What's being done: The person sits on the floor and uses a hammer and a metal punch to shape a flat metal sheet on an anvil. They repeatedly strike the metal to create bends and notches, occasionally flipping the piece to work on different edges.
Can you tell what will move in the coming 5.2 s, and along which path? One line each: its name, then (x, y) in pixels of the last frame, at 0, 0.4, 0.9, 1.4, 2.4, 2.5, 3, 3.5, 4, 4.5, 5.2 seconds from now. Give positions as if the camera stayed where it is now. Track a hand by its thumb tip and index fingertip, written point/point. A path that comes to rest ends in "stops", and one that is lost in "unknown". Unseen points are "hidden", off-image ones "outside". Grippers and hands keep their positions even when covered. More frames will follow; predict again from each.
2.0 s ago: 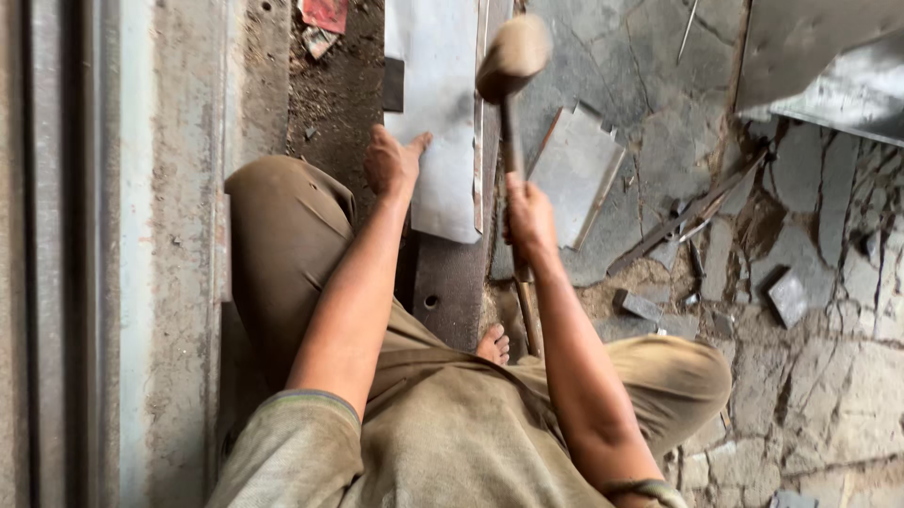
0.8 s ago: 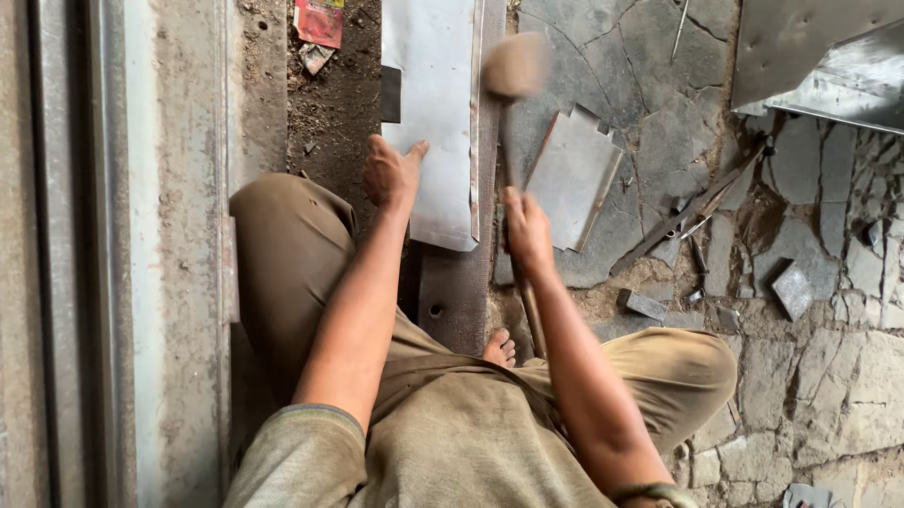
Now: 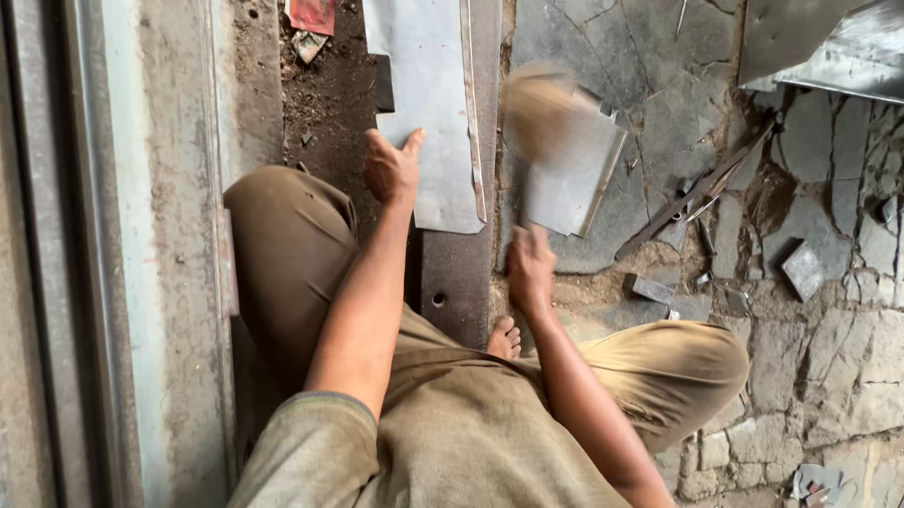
long notched metal sheet: (429, 92) (419, 95) (412, 93) (406, 88) (425, 84) (428, 90) (421, 72) (410, 68) (415, 53) (436, 112) (438, 138)
wooden mallet: (540, 130) (527, 149) (513, 154) (571, 161) (556, 173) (594, 180) (494, 165) (550, 150) (541, 133) (655, 132) (672, 128)
left hand: (423, 133)/(388, 144) (413, 131)/(379, 145) (405, 123)/(368, 139) (399, 116)/(353, 126) (435, 139)/(388, 132) (436, 145)/(399, 139) (430, 136)/(414, 154) (425, 128)/(407, 141) (437, 124)/(422, 135) (481, 160)/(460, 147) (439, 147)/(387, 133)
right hand: (520, 226)/(511, 232) (514, 238)/(504, 252) (524, 257)/(511, 275) (557, 269)/(541, 282) (550, 269)/(536, 284) (565, 273)/(549, 283) (519, 242)/(524, 265) (539, 246)/(530, 254) (550, 234)/(538, 257) (613, 242)/(588, 256) (573, 206)/(553, 208)

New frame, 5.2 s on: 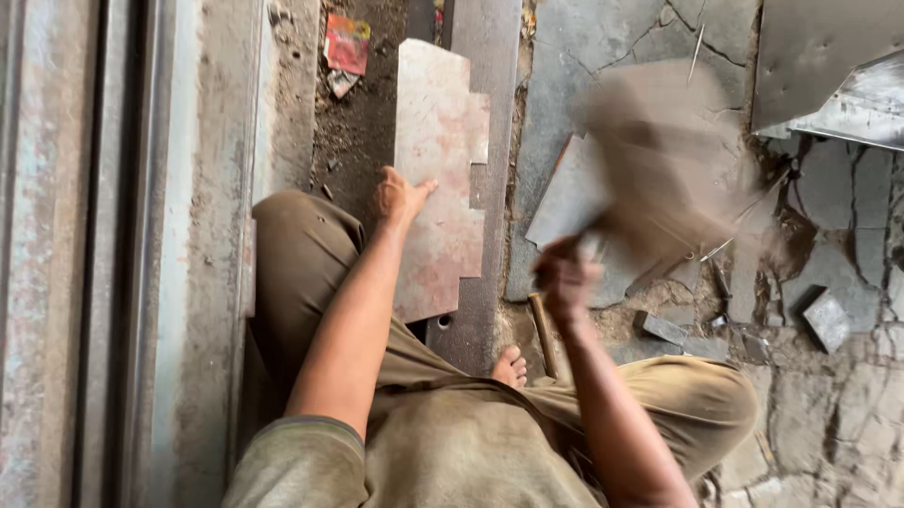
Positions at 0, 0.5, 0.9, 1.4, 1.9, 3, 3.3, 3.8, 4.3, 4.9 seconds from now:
long notched metal sheet: (435, 176) (432, 178) (432, 182) (429, 185) (428, 176) (428, 186) (425, 190) (427, 176) (429, 163) (429, 153)
wooden mallet: (650, 169) (511, 115) (526, 72) (607, 51) (522, 145) (507, 13) (512, 12) (521, 56) (569, 97) (544, 154)
left hand: (436, 185)/(386, 172) (431, 184)/(385, 174) (432, 187)/(392, 183) (429, 191)/(389, 187) (430, 185)/(392, 183) (429, 184)/(380, 174) (429, 184)/(379, 175) (428, 176)/(386, 173) (428, 170)/(378, 159) (425, 156)/(383, 151)
right hand: (554, 245)/(537, 246) (522, 212)/(519, 220) (530, 171)/(525, 195) (564, 177)/(553, 194) (535, 236)/(543, 257) (519, 139)/(518, 165) (522, 131)/(517, 159) (520, 159)/(525, 182) (545, 220)/(537, 237) (536, 266)/(536, 285)

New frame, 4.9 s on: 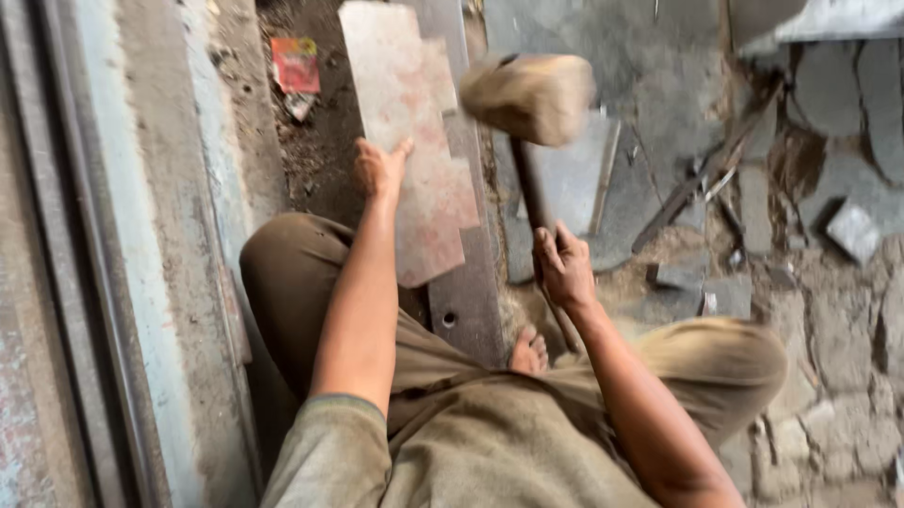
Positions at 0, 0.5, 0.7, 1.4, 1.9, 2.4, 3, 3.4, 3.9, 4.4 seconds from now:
long notched metal sheet: (411, 141) (395, 122) (397, 115) (377, 109) (377, 98) (471, 100) (499, 165) (486, 167) (434, 186) (429, 112)
wooden mallet: (527, 116) (506, 171) (505, 198) (467, 174) (539, 209) (559, 213) stops
left hand: (407, 145)/(365, 150) (389, 122)/(351, 132) (388, 108)/(338, 115) (370, 108)/(332, 124) (343, 90)/(336, 117) (423, 71)/(452, 73) (464, 92)/(452, 82) (417, 67)/(413, 86) (359, 77)/(387, 92) (412, 191)/(376, 171)
right hand: (541, 232)/(545, 251) (542, 256)/(550, 268) (535, 268)/(545, 270) (512, 254)/(527, 263) (599, 268)/(626, 267) (541, 230)/(540, 219) (564, 240)/(574, 240) (556, 235)/(561, 249) (516, 236)/(511, 243) (481, 219)/(516, 189)

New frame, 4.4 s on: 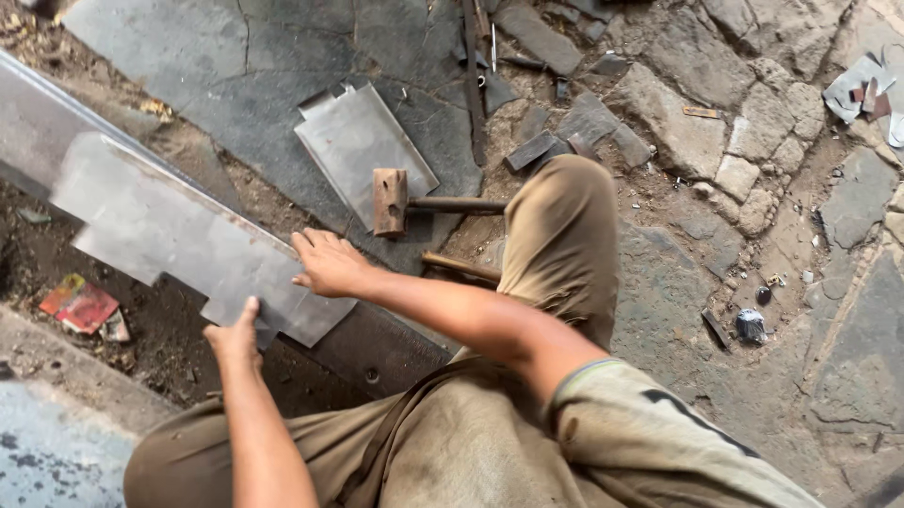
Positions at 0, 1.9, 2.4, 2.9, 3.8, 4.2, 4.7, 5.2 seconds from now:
long notched metal sheet: (205, 240) (222, 247) (222, 247) (229, 255) (231, 258) (230, 264) (209, 287) (209, 287)
ball-peen hammer: (466, 270) (466, 270) (466, 270) (466, 270) (466, 270) (466, 270) (466, 270) (466, 218)
thin steel punch: (493, 47) hidden (415, 104) (225, 316) (260, 320) (267, 323) (236, 338) (238, 322)
small steel ring die: (480, 80) hidden hidden hidden (325, 298) hidden hidden hidden
left hand: (255, 300)/(224, 312) (409, 306)/(408, 306) (384, 224)/(363, 199) (232, 300)/(233, 310) (231, 297)/(241, 301) (243, 296)/(250, 302) (200, 332)/(205, 322) (223, 314)/(212, 319)
right hand: (294, 283)/(295, 236) (498, 56)/(502, 56) (427, 134)/(418, 130) (330, 314)/(310, 309) (329, 294)/(335, 281) (338, 260)/(342, 261) (422, 195)/(432, 199) (465, 217)/(465, 210)

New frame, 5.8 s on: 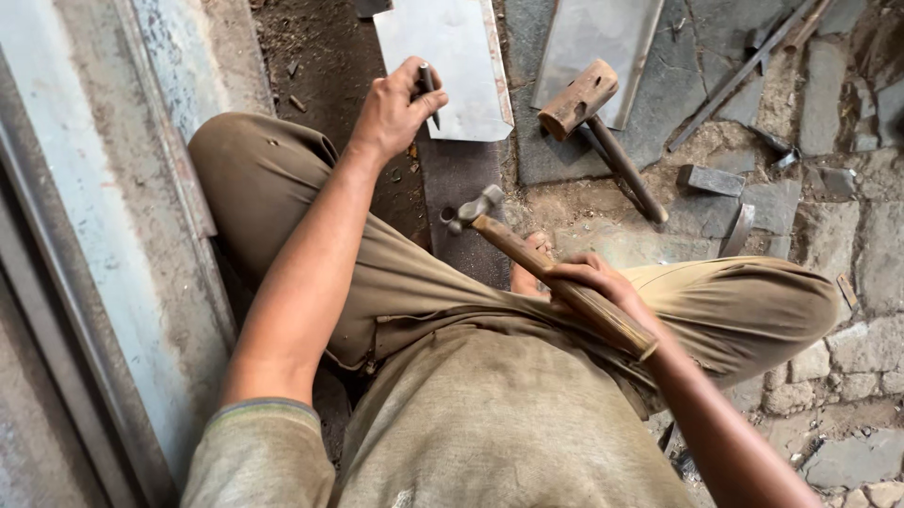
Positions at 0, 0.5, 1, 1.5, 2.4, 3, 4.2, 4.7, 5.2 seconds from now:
long notched metal sheet: (438, 25) (438, 25) (438, 25) (438, 25) (435, 1) outside outside (431, 7) (436, 7)
ball-peen hammer: (537, 264) (533, 271) (584, 171) (508, 174) (545, 176) (654, 100) (533, 245) (535, 253) (537, 253)
thin steel punch: (429, 96) (436, 99) (450, 101) (446, 108) (419, 95) (406, 52) (367, 47) (360, 80) (360, 78)
left hand: (444, 88)/(431, 90) (453, 96)/(439, 94) (464, 112)/(451, 108) (457, 118)/(450, 117) (425, 82)/(418, 85) (434, 59)/(404, 59) (388, 39)/(388, 52) (378, 54)/(377, 66) (381, 60)/(376, 70)
right hand: (565, 290)/(550, 275) (527, 303)/(532, 259) (589, 225)/(593, 220) (542, 217)/(566, 214) (558, 202)/(559, 220) (606, 195)/(594, 189) (551, 255)/(548, 287) (543, 249)/(534, 281) (541, 244)/(531, 276)

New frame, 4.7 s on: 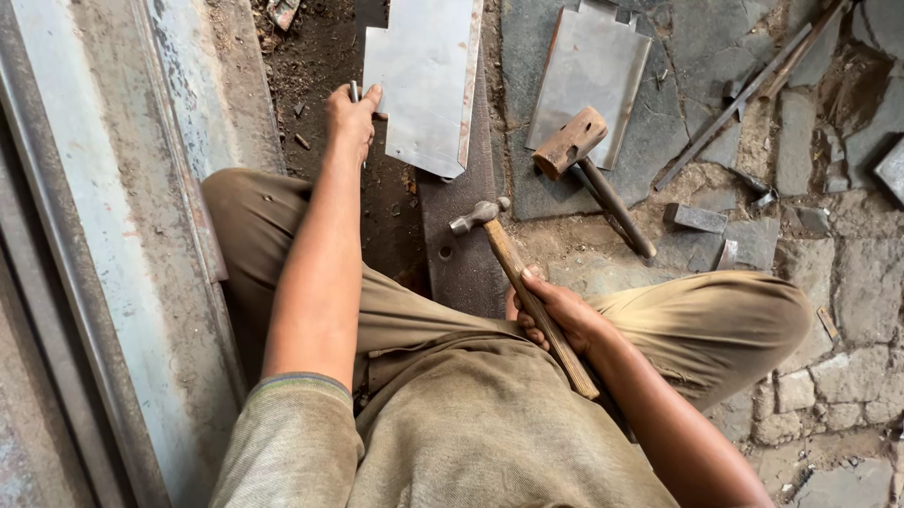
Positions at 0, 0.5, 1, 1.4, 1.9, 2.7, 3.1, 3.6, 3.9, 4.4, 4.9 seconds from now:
long notched metal sheet: (427, 49) (431, 49) (434, 39) (434, 39) (434, 39) (434, 39) (434, 39) (442, 34) (445, 35) (439, 29) (451, 23)
ball-peen hammer: (520, 278) (519, 276) (522, 273) (567, 254) (567, 242) (566, 183) (587, 193) (545, 189) (619, 214) (518, 197) (510, 182)
thin steel punch: (356, 110) (356, 108) (363, 114) (425, 131) (440, 128) (450, 142) (417, 117) (393, 120) (405, 123) stops
left hand: (374, 87)/(373, 98) (376, 92)/(371, 101) (350, 96)/(358, 88) (425, 118)/(419, 115) (454, 130)/(442, 129) (462, 147)/(456, 150) (414, 110)/(416, 106) (421, 123)/(400, 123) (424, 124)/(404, 129) (424, 119)/(401, 121) (429, 125)/(407, 129)
right hand: (527, 274)/(518, 305) (526, 269)/(516, 300) (524, 271)/(514, 296) (556, 276)/(559, 273) (554, 273)/(561, 271) (547, 225)/(558, 225) (592, 229)/(587, 246) (553, 232)/(554, 245) (551, 229)/(546, 218) (515, 213)/(527, 217) (514, 217)/(531, 225)

